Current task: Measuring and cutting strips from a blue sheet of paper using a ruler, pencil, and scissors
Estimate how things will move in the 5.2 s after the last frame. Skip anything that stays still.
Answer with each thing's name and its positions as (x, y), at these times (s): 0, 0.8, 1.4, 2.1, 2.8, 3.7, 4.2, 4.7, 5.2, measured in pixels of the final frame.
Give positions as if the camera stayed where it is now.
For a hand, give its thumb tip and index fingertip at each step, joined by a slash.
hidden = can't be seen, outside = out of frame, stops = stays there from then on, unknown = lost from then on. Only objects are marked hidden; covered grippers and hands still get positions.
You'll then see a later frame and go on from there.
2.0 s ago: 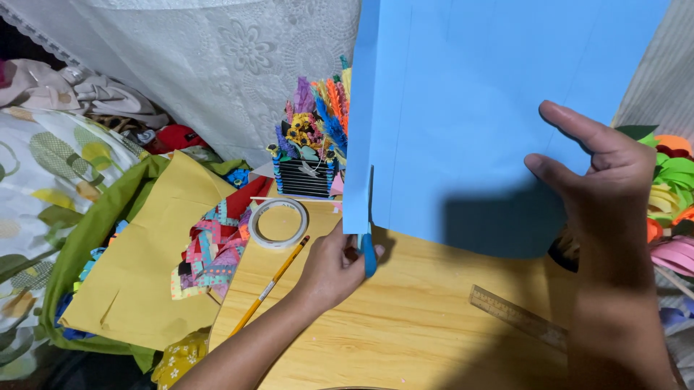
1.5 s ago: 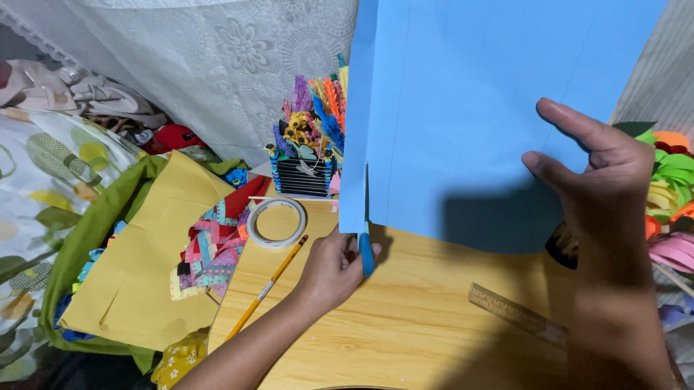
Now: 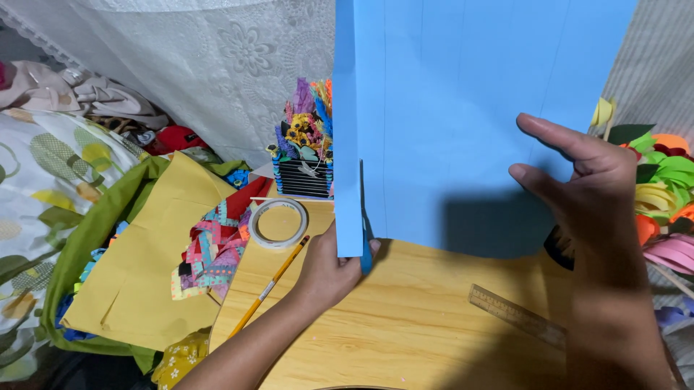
large blue paper sheet: (474, 121) (489, 127) (457, 119) (460, 117) (460, 121) (454, 126) (448, 131) (440, 136) (436, 136)
blue-handled scissors: (364, 222) (366, 223) (361, 220) (356, 214) stops
left hand: (375, 245)/(360, 246) (376, 245)/(365, 237) (369, 240)/(356, 235) (364, 235)/(348, 222) (367, 236)/(352, 229) (367, 238)/(351, 234) stops
right hand: (514, 168)/(529, 124) (524, 182)/(530, 141) (496, 179)/(490, 136) (488, 177)/(490, 138) (492, 178)/(494, 138) (492, 184)/(492, 142) (488, 190)/(487, 147) (484, 192)/(480, 151) (483, 194)/(476, 153)

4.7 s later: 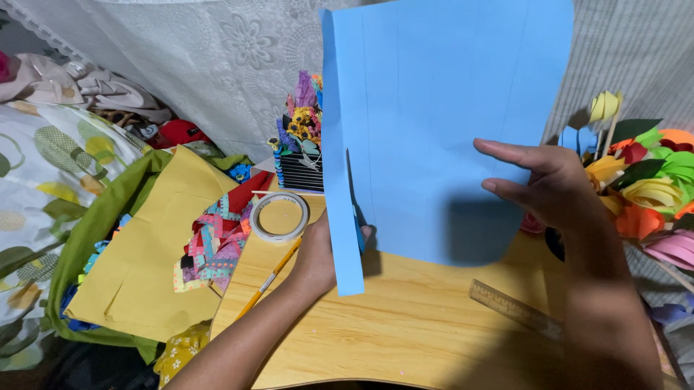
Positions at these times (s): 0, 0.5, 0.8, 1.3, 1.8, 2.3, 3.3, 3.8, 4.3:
large blue paper sheet: (442, 130) (439, 130) (439, 132) (437, 132) (438, 133) (433, 125) (420, 128) (421, 125) (441, 166)
left hand: (369, 229)/(351, 230) (368, 230)/(351, 232) (368, 229)/(350, 233) (367, 229)/(347, 234) (364, 230)/(346, 232) (363, 228)/(348, 228) (360, 227)/(346, 217) (364, 229)/(353, 228) (365, 239)/(355, 231)
right hand: (487, 187)/(483, 145) (486, 190)/(479, 147) (486, 187)/(478, 146) (486, 188)/(477, 147) (485, 189)/(478, 147) (478, 173)/(485, 121) (446, 163)/(489, 108) (470, 189)/(480, 159) (465, 232)/(469, 217)

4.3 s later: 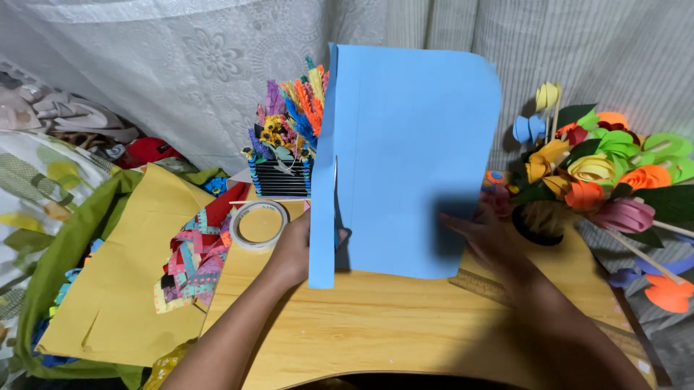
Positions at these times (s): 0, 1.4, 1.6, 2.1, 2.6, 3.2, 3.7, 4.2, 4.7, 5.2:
large blue paper sheet: (410, 160) (422, 154) (416, 144) (412, 136) (431, 160) (428, 175) (428, 176) (430, 180) (425, 190) (422, 190)
right hand: (438, 221)/(440, 206) (472, 111)/(492, 63) (472, 132)/(490, 76) (462, 163)/(502, 93) (464, 215)/(462, 186) (461, 229)/(461, 199) (463, 230)/(463, 199) (464, 232)/(464, 202) (461, 235)/(456, 207) (461, 237)/(458, 208)

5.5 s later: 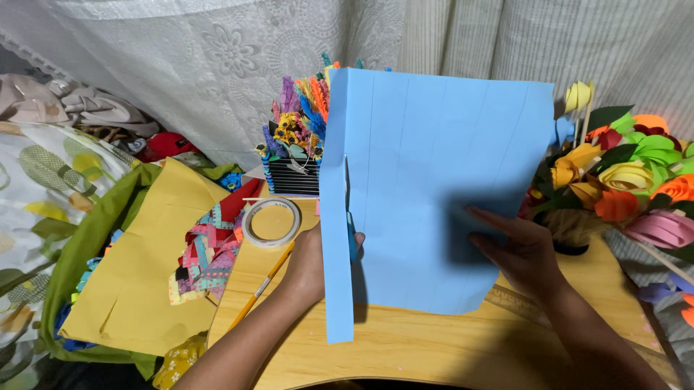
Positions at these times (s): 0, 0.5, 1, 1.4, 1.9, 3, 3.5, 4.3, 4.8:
large blue paper sheet: (438, 190) (434, 194) (430, 198) (429, 201) (430, 202) (443, 158) (491, 163) (482, 169) (453, 179)
blue-handled scissors: (349, 214) (347, 213) (346, 212) (345, 213) (346, 211) (353, 183) (393, 179) (393, 173) (371, 185)
left hand: (350, 237)/(348, 230) (349, 230)/(342, 230) (350, 228)/(344, 229) (349, 227)/(343, 228) (345, 229)/(342, 228) (361, 211)/(346, 204) (398, 202)/(383, 191) (402, 205)/(387, 194) (384, 219)/(372, 207)
right hand: (479, 242)/(475, 212) (474, 244)/(471, 216) (472, 243)/(468, 214) (467, 243)/(465, 217) (470, 243)/(466, 212) (475, 216)/(479, 182) (521, 217)/(535, 183) (516, 219)/(533, 188) (492, 229)/(505, 201)

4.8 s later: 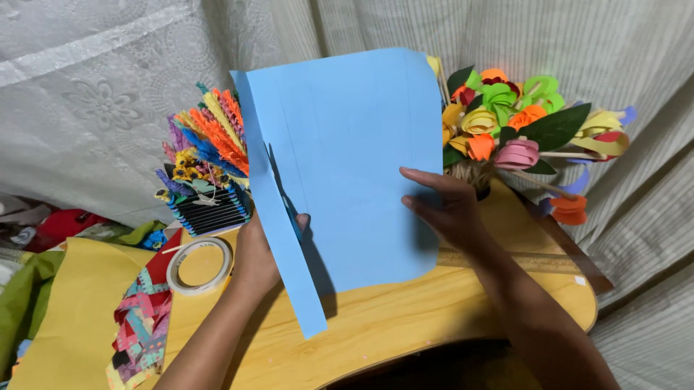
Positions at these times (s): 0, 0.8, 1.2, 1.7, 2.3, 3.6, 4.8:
large blue paper sheet: (356, 168) (356, 173) (356, 172) (359, 173) (367, 173) (367, 179) (365, 184)
blue-handled scissors: (284, 196) (283, 194) (281, 192) (279, 191) (281, 195) (276, 192) (269, 191)
left hand: (306, 225)/(294, 217) (300, 219)/(288, 214) (297, 219)/(287, 215) (296, 220)/(287, 216) (292, 221)/(281, 216) (286, 218)/(277, 217) (281, 215)/(270, 219)

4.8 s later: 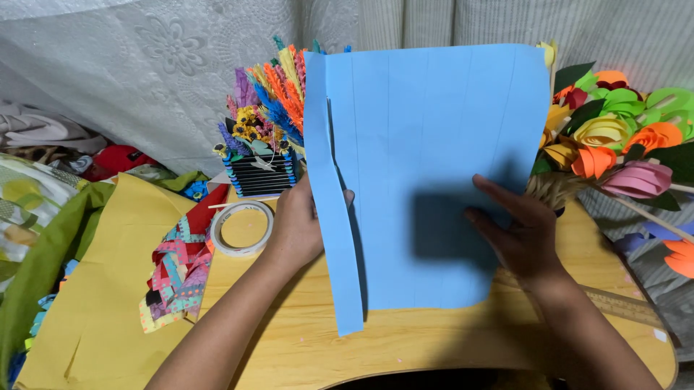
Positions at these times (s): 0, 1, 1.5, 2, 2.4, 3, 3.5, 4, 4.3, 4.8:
large blue paper sheet: (434, 175) (435, 182) (431, 184) (430, 185) (429, 189) (427, 194) (425, 200) (426, 196) (427, 195) (482, 127)
blue-handled scissors: (336, 165) (334, 162) (329, 160) (328, 157) (323, 156) (320, 152) (318, 151) (317, 150) (323, 155) (305, 169)
narrow blue paper strip: hidden hidden hidden hidden hidden hidden hidden hidden (324, 215) (334, 228)
left hand: (346, 193)/(331, 194) (346, 191)/(330, 185) (340, 190)/(325, 182) (341, 189)/(329, 188) (337, 185)/(325, 182) (333, 184)/(321, 180) (333, 183)/(319, 182) (332, 184)/(321, 183) (337, 182)/(327, 180) (324, 180)/(309, 159)
right hand: (470, 215)/(480, 183) (467, 215)/(473, 188) (469, 218)/(472, 188) (465, 218)/(474, 189) (466, 220)/(466, 193) (460, 220)/(462, 193) (463, 221)/(462, 194) (461, 222)/(463, 193) (462, 221)/(462, 194) (494, 190)/(505, 174)

